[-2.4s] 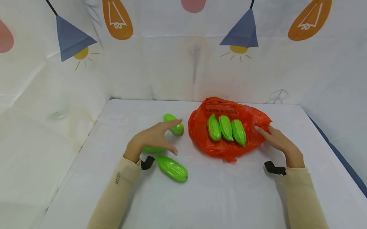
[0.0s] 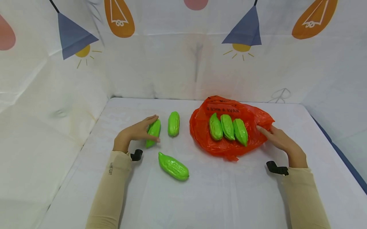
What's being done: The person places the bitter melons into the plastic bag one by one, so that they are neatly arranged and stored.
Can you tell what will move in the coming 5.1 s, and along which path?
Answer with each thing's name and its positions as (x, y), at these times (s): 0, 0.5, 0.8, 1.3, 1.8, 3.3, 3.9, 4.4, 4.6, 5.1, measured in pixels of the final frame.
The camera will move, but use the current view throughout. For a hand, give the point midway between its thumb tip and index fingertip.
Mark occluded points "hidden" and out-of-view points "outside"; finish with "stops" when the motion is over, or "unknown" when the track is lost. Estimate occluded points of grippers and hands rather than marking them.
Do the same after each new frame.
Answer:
green bitter melon: (153, 134) (154, 129) (158, 125) (164, 121) (189, 119) (224, 122) (231, 126) (224, 126) stops
left hand: (158, 128) (155, 129) (158, 124) (164, 121) (190, 120) (229, 123) (235, 126) (224, 128) (226, 127) unknown

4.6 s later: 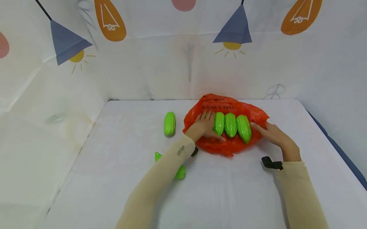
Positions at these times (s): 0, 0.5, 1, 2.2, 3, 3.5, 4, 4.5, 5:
green bitter melon: (170, 124) (170, 124) (170, 124) (170, 124) (169, 125) (169, 124) (178, 121) (189, 118) (199, 123)

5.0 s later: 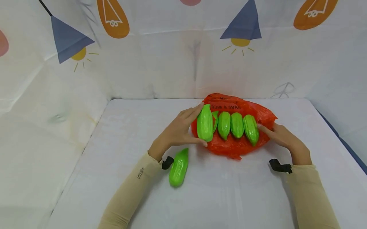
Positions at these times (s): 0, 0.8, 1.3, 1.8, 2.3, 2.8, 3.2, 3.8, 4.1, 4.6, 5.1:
green bitter melon: (205, 123) (236, 123) (226, 123) (226, 123) (225, 124) (223, 127) (220, 129) stops
green bitter melon: (179, 168) (184, 171) (184, 171) (184, 171) (184, 171) (184, 171) (184, 171) (184, 171) (183, 171) (189, 168) (188, 167)
left hand: (206, 125) (239, 120) (230, 119) (229, 122) (229, 122) (230, 119) (218, 118) (194, 138) (191, 143) (194, 142) (190, 146)

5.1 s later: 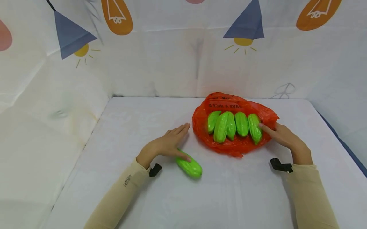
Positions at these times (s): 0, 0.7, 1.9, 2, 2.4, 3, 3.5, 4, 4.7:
green bitter melon: (189, 165) (187, 155) (185, 144) (186, 142) (188, 136) (186, 132) (188, 125) (204, 118) (226, 115)
left hand: (191, 144) (188, 151) (187, 146) (188, 144) (190, 139) (188, 135) (190, 127) (206, 120) (231, 115)

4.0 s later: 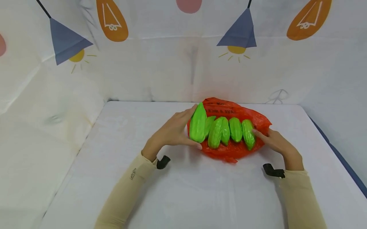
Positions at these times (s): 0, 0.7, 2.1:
green bitter melon: (198, 123) (220, 120) (224, 128)
left hand: (200, 125) (225, 121) (227, 124)

